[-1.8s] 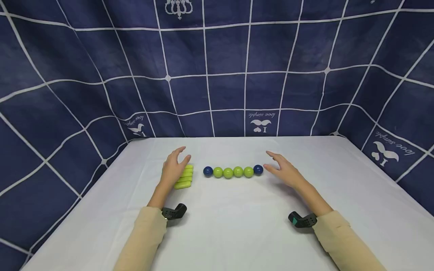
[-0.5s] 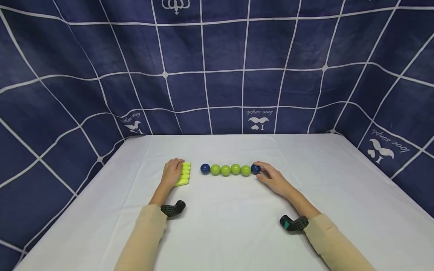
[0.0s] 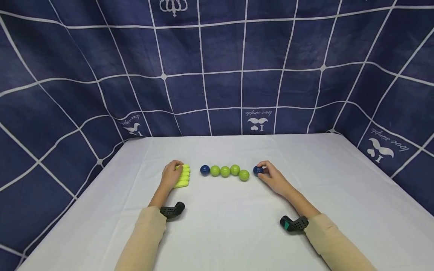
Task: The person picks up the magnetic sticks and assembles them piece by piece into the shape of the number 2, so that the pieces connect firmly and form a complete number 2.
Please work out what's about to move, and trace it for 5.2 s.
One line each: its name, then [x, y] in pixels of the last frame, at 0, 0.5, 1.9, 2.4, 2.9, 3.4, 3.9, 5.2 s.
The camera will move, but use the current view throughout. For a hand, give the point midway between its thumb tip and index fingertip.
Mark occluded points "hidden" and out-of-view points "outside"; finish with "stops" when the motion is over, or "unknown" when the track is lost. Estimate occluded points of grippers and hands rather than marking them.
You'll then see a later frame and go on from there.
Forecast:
dark blue magnetic ball: [258, 171] [258, 171] [257, 172] [257, 172] [253, 178] [253, 183] [250, 187] [249, 189]
neon yellow magnetic stick: [184, 166] [182, 166] [221, 173] [233, 188] stops
left hand: [177, 165] [177, 164] [221, 173] [233, 189] [236, 191] stops
right hand: [256, 171] [256, 171] [255, 171] [255, 172] [249, 178] [248, 184] [246, 190] [243, 192]

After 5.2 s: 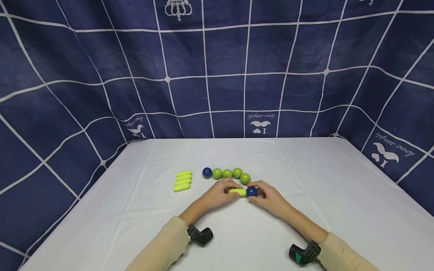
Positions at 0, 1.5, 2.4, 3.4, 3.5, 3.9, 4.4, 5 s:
dark blue magnetic ball: [207, 172] [207, 173] [219, 184] [224, 190] stops
left hand: [239, 193] [207, 173] [224, 186] [226, 193] [226, 194] [222, 187] [182, 164] [181, 172]

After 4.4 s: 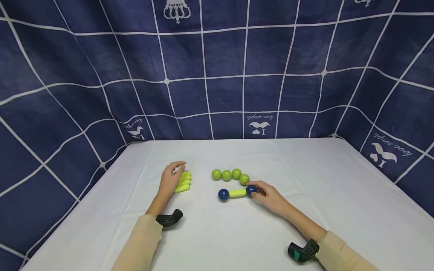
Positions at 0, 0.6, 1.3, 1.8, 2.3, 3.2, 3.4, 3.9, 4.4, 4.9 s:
neon yellow magnetic stick: [185, 174] [186, 174] [187, 165] [205, 165] [233, 187] [244, 205] [246, 207] [249, 205] stops
left hand: [181, 165] [180, 173] [185, 164] [206, 165] [233, 183] [246, 202] stops

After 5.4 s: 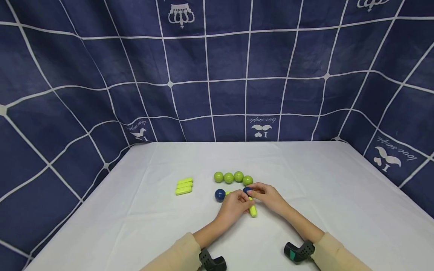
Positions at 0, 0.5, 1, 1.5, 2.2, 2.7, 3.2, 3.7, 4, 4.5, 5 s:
left hand: [250, 206] [249, 204] [249, 204] [250, 204] [250, 205] [251, 206] [235, 180] [221, 175] [220, 177] [218, 177] [226, 172]

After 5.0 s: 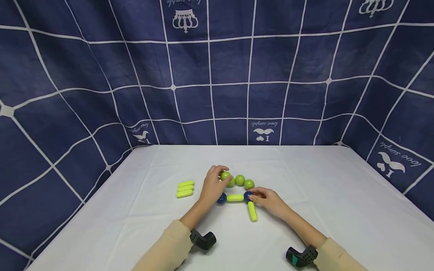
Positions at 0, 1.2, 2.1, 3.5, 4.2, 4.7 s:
green magnetic ball: [225, 177] [245, 221] [250, 223] [253, 224] stops
left hand: [228, 175] [249, 228] [254, 228] stops

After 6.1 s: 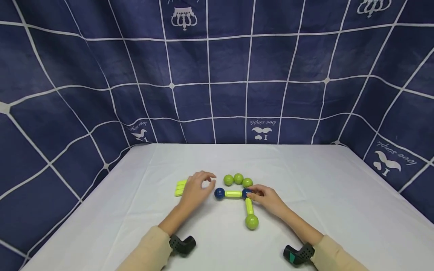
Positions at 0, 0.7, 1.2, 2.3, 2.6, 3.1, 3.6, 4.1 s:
neon yellow magnetic stick: [182, 182] [185, 180] [185, 179] [222, 186] [237, 207] [238, 217] stops
left hand: [212, 181] [185, 179] [185, 180] [224, 187] [241, 211] [244, 223] [243, 226] [242, 227]

